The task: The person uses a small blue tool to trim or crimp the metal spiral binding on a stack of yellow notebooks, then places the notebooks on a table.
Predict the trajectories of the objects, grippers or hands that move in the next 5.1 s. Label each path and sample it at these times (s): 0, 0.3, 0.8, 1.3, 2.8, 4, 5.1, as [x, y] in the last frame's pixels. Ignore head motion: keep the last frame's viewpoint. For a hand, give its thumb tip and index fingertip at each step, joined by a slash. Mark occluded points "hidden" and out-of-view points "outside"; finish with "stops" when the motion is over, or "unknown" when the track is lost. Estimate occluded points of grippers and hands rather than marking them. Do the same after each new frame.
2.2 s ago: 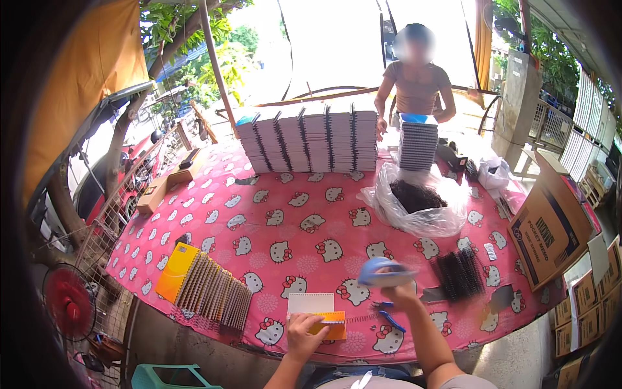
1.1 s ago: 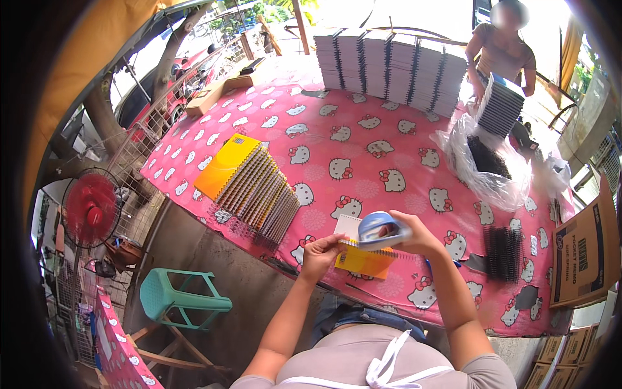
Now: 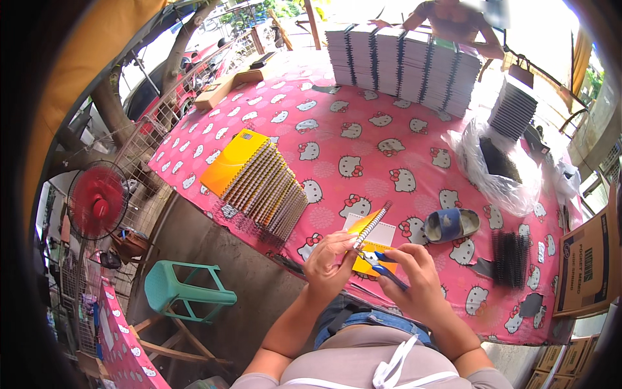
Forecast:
blue-handled cutting pliers: [381, 265] [373, 263] [444, 274] stops
yellow spiral notebook: [368, 227] [367, 229] [234, 149] [232, 159] stops
yellow spiral notebook: [372, 255] [372, 255] [372, 255] [366, 253] [377, 246] [382, 247] [376, 249]
left hand: [357, 246]/[353, 242] [354, 250]/[351, 247] [188, 158]/[187, 161] [179, 180]/[171, 172] [378, 251]/[378, 242] stops
right hand: [383, 281]/[389, 253] [382, 276]/[379, 264] [440, 284]/[453, 264] [383, 266]/[389, 244] [383, 257]/[384, 247] [402, 252]/[399, 245] [390, 248]/[396, 248]

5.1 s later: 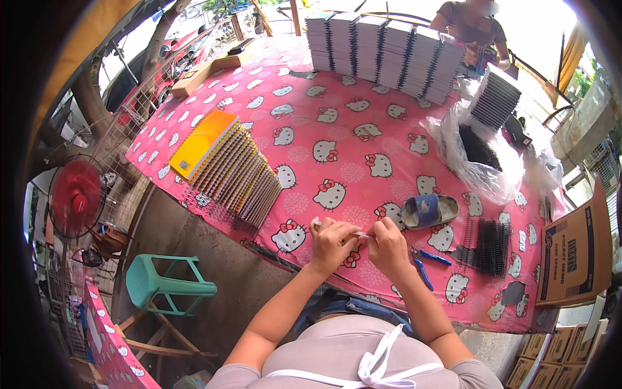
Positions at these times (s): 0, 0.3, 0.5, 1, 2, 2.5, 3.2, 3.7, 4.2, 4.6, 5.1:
blue slide sandal: [429, 210] [420, 210] [430, 202] [377, 221] [353, 207] [427, 197] [424, 201] stops
blue-handled cutting pliers: [424, 264] [424, 264] [424, 264] [424, 264] [424, 264] [424, 264] [424, 264] [393, 259] [380, 273] [390, 265] [366, 301]
yellow spiral notebook: [350, 234] [353, 238] [357, 240] [344, 238] [348, 232] [356, 232] [370, 238] [362, 221] [373, 228] [353, 208] [220, 139]
black spiral binding coil: [389, 240] [391, 248] [397, 250] [383, 249] [361, 231] [361, 223] [374, 233] [367, 218] [377, 228] [356, 208] hidden
left hand: [358, 239]/[358, 230] [355, 244]/[354, 231] [359, 245]/[359, 230] [360, 244]/[358, 220] [327, 222]/[328, 209] [333, 227]/[335, 213] [346, 238]/[346, 229] [357, 238]/[350, 232] [360, 247]/[356, 246] [345, 223]/[342, 221] [127, 199]/[134, 173]
right hand: [366, 234]/[372, 234] [428, 217]/[435, 194] [442, 220]/[447, 197] [392, 233]/[390, 216] [373, 215]/[367, 196] [439, 213]/[446, 199] [396, 251]/[410, 225] [387, 270]/[397, 247] [378, 260]/[366, 269] [387, 273]/[398, 248] [267, 105]/[273, 82]

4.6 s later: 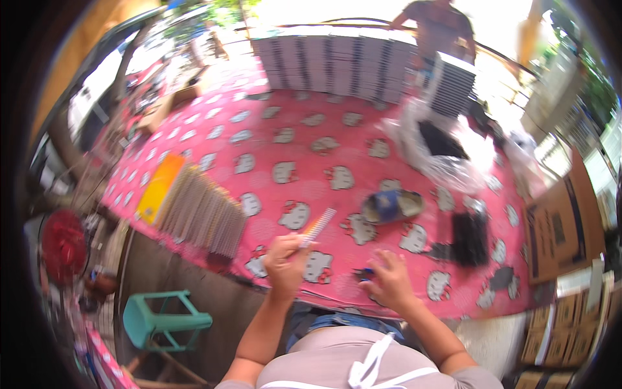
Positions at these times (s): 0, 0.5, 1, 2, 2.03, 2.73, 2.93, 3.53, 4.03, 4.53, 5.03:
blue-handled cutting pliers: [365, 275] [332, 319] [275, 295] [181, 237] [173, 234] [158, 237] [168, 232] [177, 238] [179, 239] [185, 240] [191, 238]
yellow spiral notebook: [316, 228] [168, 189] stops
left hand: [312, 242]/[307, 242] [108, 244]/[111, 218] [133, 205]/[140, 192] [173, 234]/[163, 230] [174, 234]/[165, 230] [177, 234]/[168, 231] [176, 233]/[167, 231] [176, 234]/[168, 236] [181, 234]/[171, 234] stops
right hand: [364, 283]/[372, 258] [212, 145]/[215, 121] [227, 164]/[236, 132] [208, 242]/[215, 216] [206, 241]/[210, 213] [193, 240]/[199, 212] [199, 239]/[214, 211] [206, 244]/[225, 223] [204, 245]/[228, 225] [207, 249]/[231, 226] [215, 243]/[235, 228]

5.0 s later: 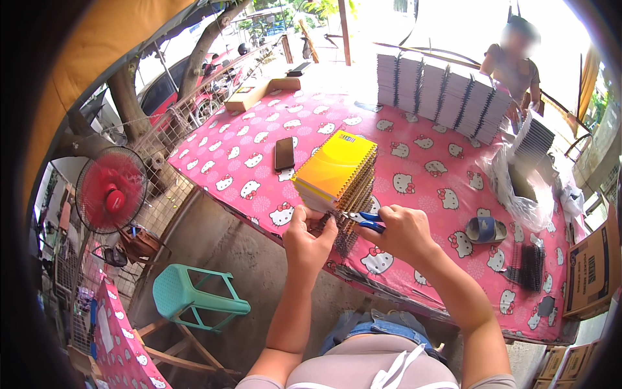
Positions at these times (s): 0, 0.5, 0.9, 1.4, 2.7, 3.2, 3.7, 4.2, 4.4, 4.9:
blue-handled cutting pliers: [365, 221] [371, 225] [374, 224] [372, 228] [373, 232] stops
bunch of black wire offcuts: [318, 224] [317, 225] [319, 222] [317, 228] [328, 234] [332, 233] [333, 234] [329, 235] [334, 237] [335, 237]
left hand: [333, 218]/[321, 214] [334, 220]/[320, 214] [336, 219]/[325, 215] [335, 224]/[323, 219] [341, 233]/[326, 223] [345, 234]/[330, 226] [346, 233]/[330, 224] [346, 235]/[332, 228] stops
right hand: [361, 232]/[384, 221] [363, 236]/[384, 216] [365, 236]/[387, 221] [367, 237]/[384, 221] [367, 241]/[384, 225] [363, 241]/[381, 228] [366, 243]/[383, 233] [367, 244]/[387, 240] [368, 241]/[385, 227] [367, 246]/[385, 233]

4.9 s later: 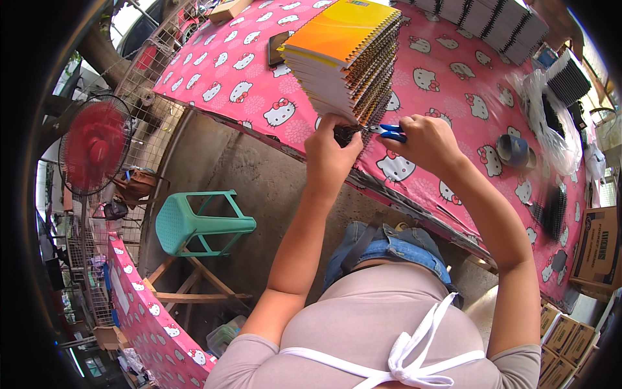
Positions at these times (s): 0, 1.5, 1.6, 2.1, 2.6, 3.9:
blue-handled cutting pliers: [389, 132] [391, 144] [388, 141] [385, 144] [384, 147] [381, 152]
bunch of black wire offcuts: [344, 134] [332, 142] [337, 142] [342, 144] [341, 143] [344, 148]
left hand: [360, 134]/[346, 123] [353, 140]/[335, 133] [357, 141]/[340, 132] [360, 144]/[344, 134] [358, 144]/[345, 135] [358, 151]/[347, 140]
right hand: [385, 147]/[406, 133] [380, 149]/[404, 141] [379, 146]/[402, 135] [378, 154]/[401, 138] [376, 154]/[400, 147] [377, 160]/[396, 149]

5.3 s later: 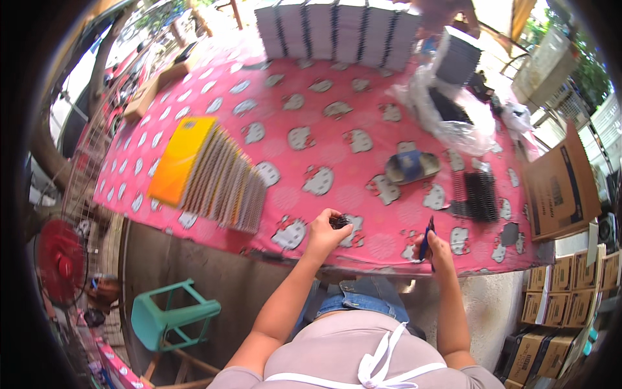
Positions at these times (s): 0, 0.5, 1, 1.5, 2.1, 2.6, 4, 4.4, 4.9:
blue-handled cutting pliers: [427, 241] [488, 242] [338, 199] [228, 198] [232, 207] [237, 210] [245, 215] stops
left hand: [351, 223]/[340, 213] [458, 106]/[436, 96] [217, 125]/[204, 89] [214, 147]/[219, 120] [215, 169]/[214, 117] [211, 176]/[215, 113] [205, 211]/[219, 195] [202, 203]/[216, 191] [206, 204]/[217, 200]
right hand: [429, 232]/[417, 242] [498, 242]/[479, 237] [338, 211]/[335, 193] [233, 213]/[225, 180] [238, 220]/[227, 188] [238, 226]/[233, 194] [248, 227]/[242, 197] [243, 219]/[236, 191] [243, 223]/[245, 200]

